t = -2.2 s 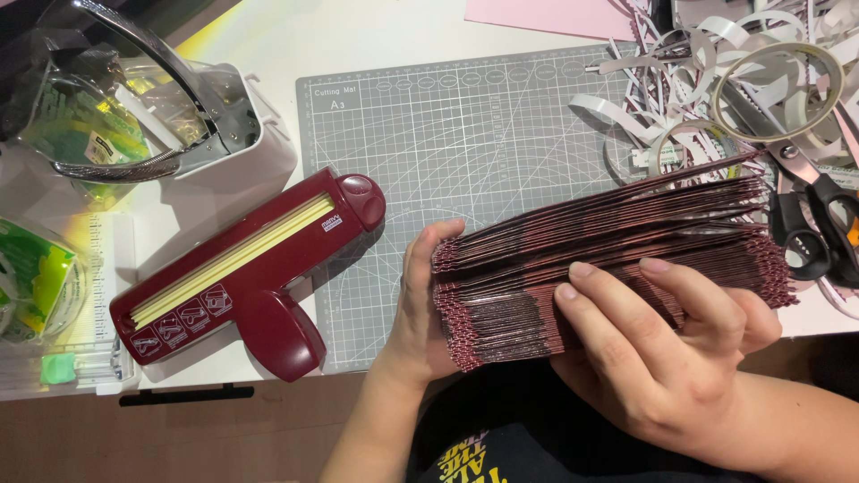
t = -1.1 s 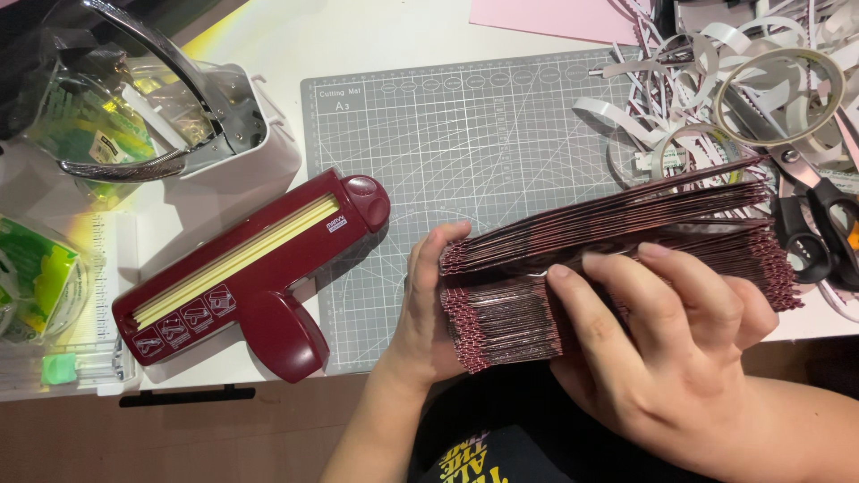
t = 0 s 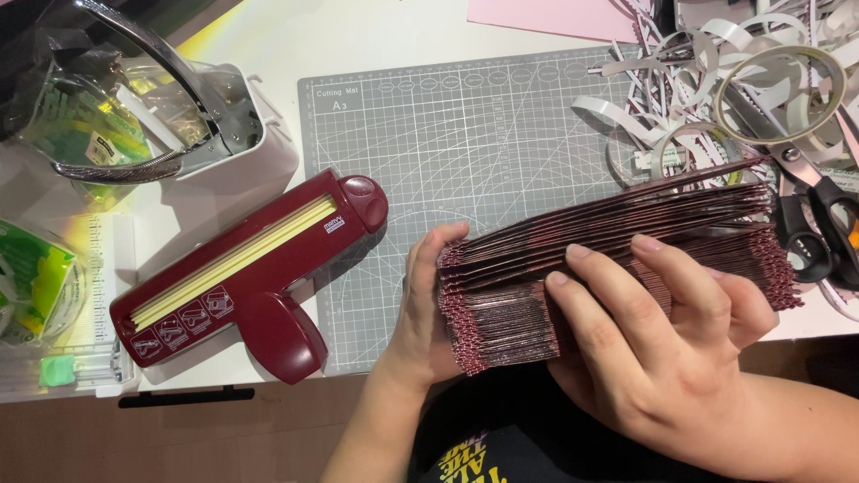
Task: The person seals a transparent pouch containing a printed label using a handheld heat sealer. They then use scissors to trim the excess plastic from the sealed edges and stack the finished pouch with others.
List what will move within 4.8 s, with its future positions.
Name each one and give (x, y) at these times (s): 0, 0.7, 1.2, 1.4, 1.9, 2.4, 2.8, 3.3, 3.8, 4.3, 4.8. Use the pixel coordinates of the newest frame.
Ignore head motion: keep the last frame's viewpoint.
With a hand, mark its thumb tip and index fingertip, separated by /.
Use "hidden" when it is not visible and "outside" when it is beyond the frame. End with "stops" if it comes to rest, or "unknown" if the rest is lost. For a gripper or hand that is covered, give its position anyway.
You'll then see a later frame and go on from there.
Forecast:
stack of maroon printed pouches: (613, 274) (613, 274) (615, 277) (616, 277) (615, 275) (615, 275) (615, 274) (616, 276) (612, 270) (595, 246) (571, 245)
left hand: (509, 325)/(439, 238) (508, 323)/(439, 239) (502, 318)/(440, 240) (503, 318)/(440, 241) (508, 321)/(441, 240) (505, 325)/(440, 238) (507, 325)/(440, 237) (507, 324)/(441, 239) (512, 319)/(438, 234) (526, 326)/(442, 215) (531, 346)/(426, 220)
right hand: (551, 330)/(558, 278) (555, 342)/(558, 284) (559, 356)/(559, 256) (555, 355)/(558, 255) (563, 355)/(562, 268) (561, 350)/(562, 269) (562, 350)/(564, 268) (560, 352)/(559, 266) (589, 348)/(626, 259) (670, 285)/(712, 155) (621, 277)/(624, 235)

